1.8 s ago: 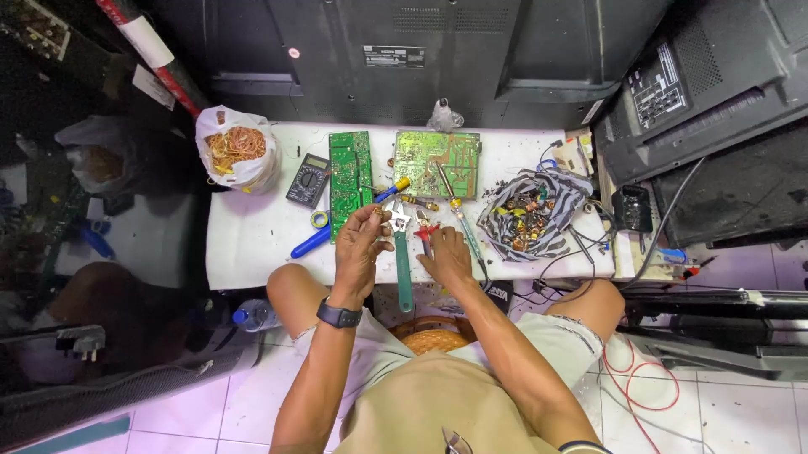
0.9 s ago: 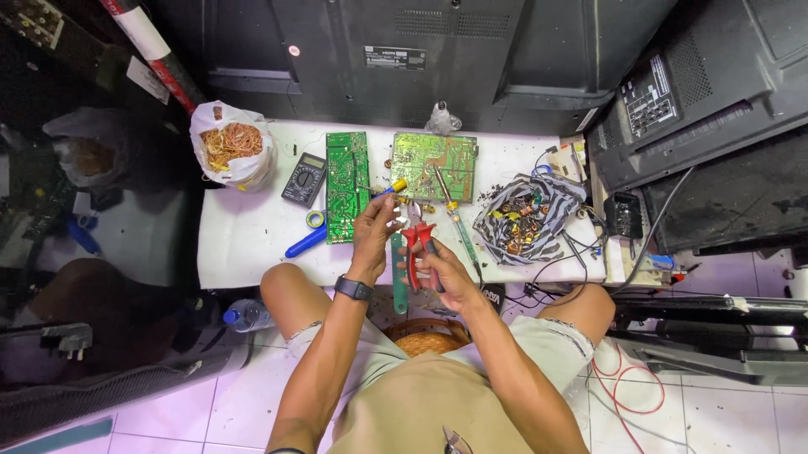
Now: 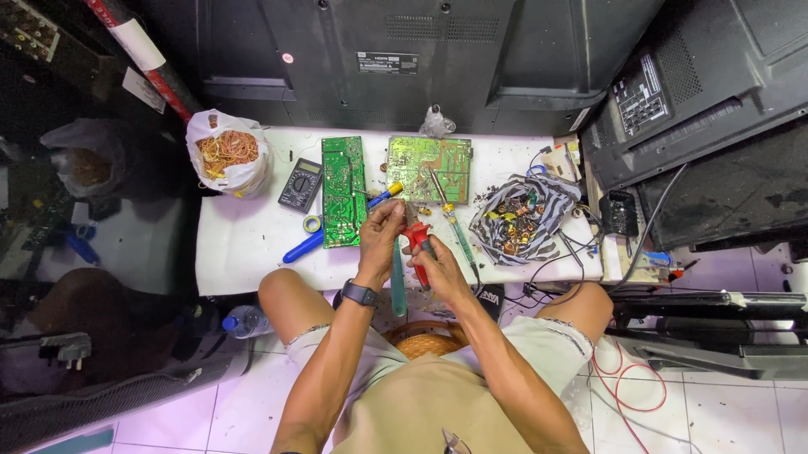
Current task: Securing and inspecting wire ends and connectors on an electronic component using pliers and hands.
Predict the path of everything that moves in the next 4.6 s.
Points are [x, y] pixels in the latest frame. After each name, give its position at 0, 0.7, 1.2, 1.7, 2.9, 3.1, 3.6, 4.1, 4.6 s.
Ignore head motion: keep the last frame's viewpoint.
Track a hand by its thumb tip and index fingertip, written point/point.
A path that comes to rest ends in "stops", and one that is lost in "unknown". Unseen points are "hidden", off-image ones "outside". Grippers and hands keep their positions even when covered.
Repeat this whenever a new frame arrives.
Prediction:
small copper wire coil component: [404, 207] [407, 206] [405, 203] [401, 202] [393, 209] [405, 214] [421, 222] [429, 219] [430, 218]
left hand: [401, 207]/[400, 201] [406, 208]/[404, 201] [401, 203]/[398, 196] [396, 200]/[398, 195] [390, 214]/[387, 199] [408, 218]/[401, 200] [422, 231]/[416, 213] [429, 228]/[425, 205] [434, 225]/[432, 206]
right hand: [411, 258]/[410, 252] [406, 252]/[407, 259] [406, 247]/[408, 257] [404, 247]/[405, 254] [417, 218]/[418, 209] [427, 215]/[419, 209] [431, 226]/[425, 227] [438, 225]/[440, 220] [443, 234]/[439, 223]

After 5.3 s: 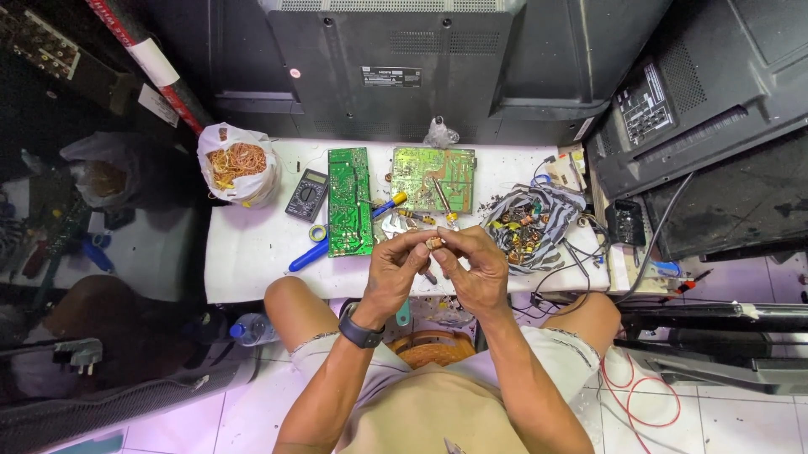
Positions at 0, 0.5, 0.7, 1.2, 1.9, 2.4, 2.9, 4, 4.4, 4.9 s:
small copper wire coil component: [434, 243] [434, 251] [434, 255] [435, 257] [441, 261] [469, 262] [510, 269] [631, 300] [641, 300] [634, 293]
left hand: [427, 245]/[438, 229] [430, 251]/[439, 232] [430, 255]/[440, 236] [433, 259]/[443, 235] [440, 265]/[448, 242] [466, 266]/[476, 246] [502, 269]/[514, 249] [632, 304]/[631, 281] [638, 303]/[639, 285] [630, 299]/[631, 277]
right hand: [441, 250]/[445, 230] [441, 255]/[441, 246] [439, 258]/[441, 250] [443, 259]/[443, 251] [446, 261]/[448, 256] [475, 264]/[477, 260] [515, 274]/[521, 264] [639, 304]/[644, 295] [650, 306]/[652, 297] [644, 299]/[645, 290]

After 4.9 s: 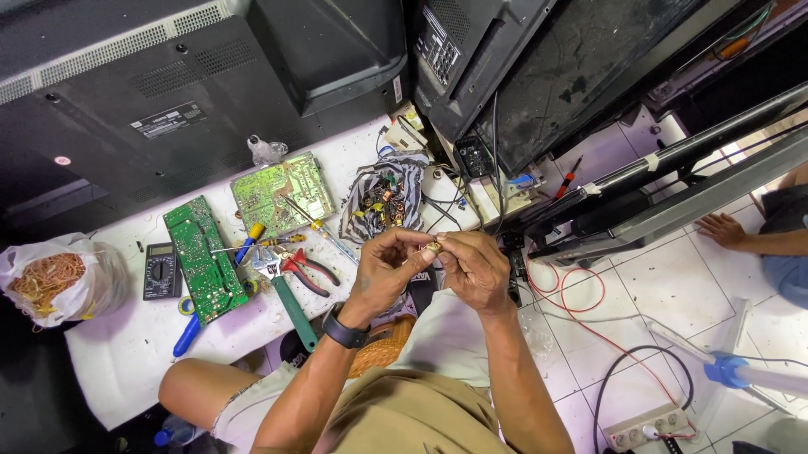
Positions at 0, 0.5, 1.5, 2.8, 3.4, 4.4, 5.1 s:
small copper wire coil component: [433, 247] [429, 248] [404, 252] [388, 249] [382, 257] [346, 256] [341, 259]
left hand: [433, 253]/[429, 232] [432, 255]/[434, 233] [404, 259]/[406, 236] [393, 257]/[385, 230] [390, 266]/[382, 240] [343, 261]/[346, 239] [337, 263]/[340, 240]
right hand: [440, 250]/[438, 241] [439, 253]/[442, 248] [415, 258]/[418, 256] [396, 257]/[394, 243] [391, 259]/[387, 250] [351, 262]/[353, 250] [347, 265]/[353, 252]

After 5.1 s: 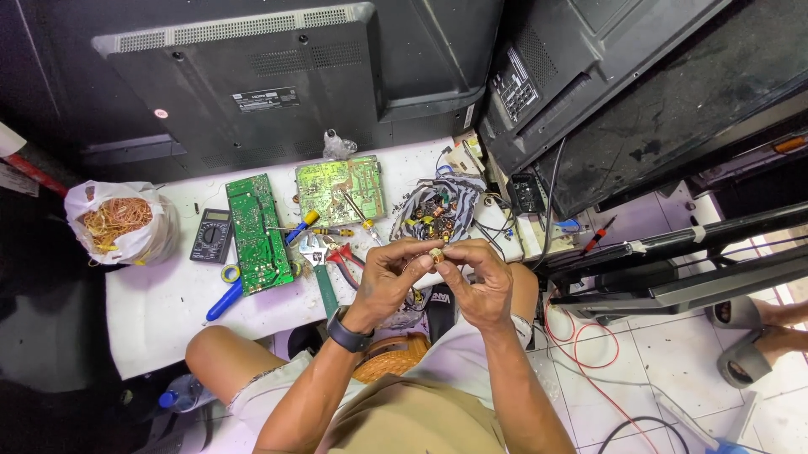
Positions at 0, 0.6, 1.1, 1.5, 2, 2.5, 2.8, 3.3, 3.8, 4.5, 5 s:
small copper wire coil component: [436, 255] [423, 258] [417, 263] [411, 265] [396, 260] [382, 257] [380, 254] [371, 258] [357, 259] [349, 261] [338, 260]
left hand: [432, 258]/[438, 238] [419, 255]/[428, 240] [413, 259]/[425, 246] [408, 262]/[417, 251] [399, 261]/[402, 246] [383, 261]/[381, 248] [380, 259]/[380, 246] [373, 265]/[366, 248] [362, 268]/[355, 245] [351, 268]/[342, 249] [341, 267]/[330, 248]
right hand: [440, 262]/[448, 251] [432, 257]/[434, 253] [427, 263]/[429, 260] [420, 267]/[423, 264] [413, 267]/[417, 267] [390, 263]/[390, 261] [388, 262]/[392, 258] [381, 263]/[383, 266] [372, 260]/[370, 260] [366, 263]/[363, 267] [355, 264]/[347, 264]

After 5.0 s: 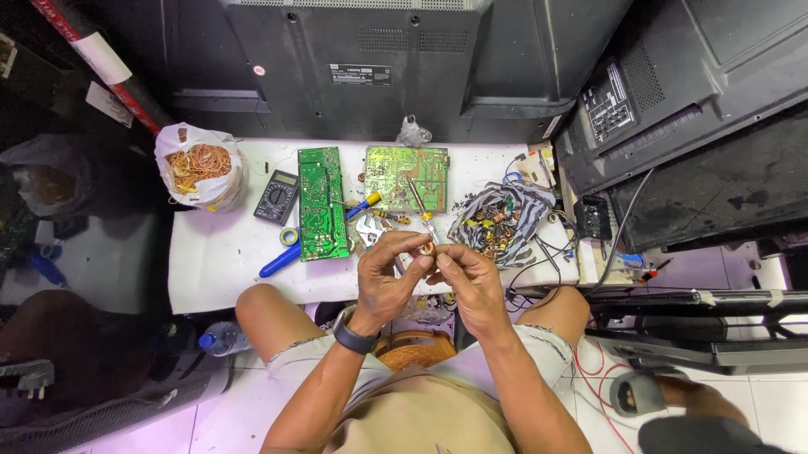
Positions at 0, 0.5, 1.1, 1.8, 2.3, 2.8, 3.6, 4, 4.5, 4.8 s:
right hand: [440, 255]/[430, 253] [436, 254]/[431, 256] [427, 252]/[436, 245] [439, 272]/[446, 265] [445, 257]/[447, 273] [438, 263]/[438, 253] [446, 258]/[445, 246] [451, 267]/[457, 245] [449, 261]/[454, 231] [452, 257]/[447, 245]

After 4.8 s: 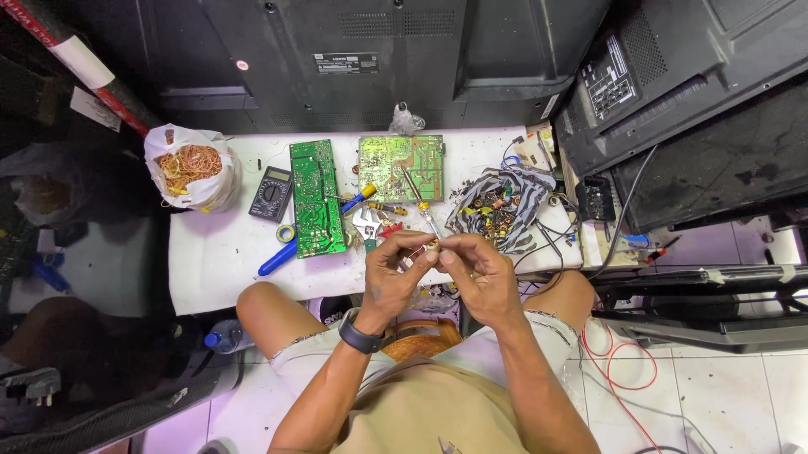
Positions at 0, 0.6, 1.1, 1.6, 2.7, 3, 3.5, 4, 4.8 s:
small copper wire coil component: [432, 246] [438, 245] [453, 259] [418, 239] [427, 245] [422, 244] [424, 246] [419, 256] [396, 239]
left hand: [437, 253]/[430, 235] [437, 252]/[435, 236] [452, 266]/[453, 249] [415, 244]/[416, 229] [428, 256]/[425, 235] [421, 255]/[418, 233] [420, 254]/[418, 236] [421, 261]/[420, 246] [394, 245]/[393, 224]
right hand: [443, 253]/[437, 241] [454, 256]/[449, 261] [450, 277]/[468, 280] [488, 295]/[482, 310] [436, 257]/[448, 235] [431, 255]/[425, 235] [441, 271]/[440, 276] [432, 300]/[436, 292] [407, 257]/[401, 254]

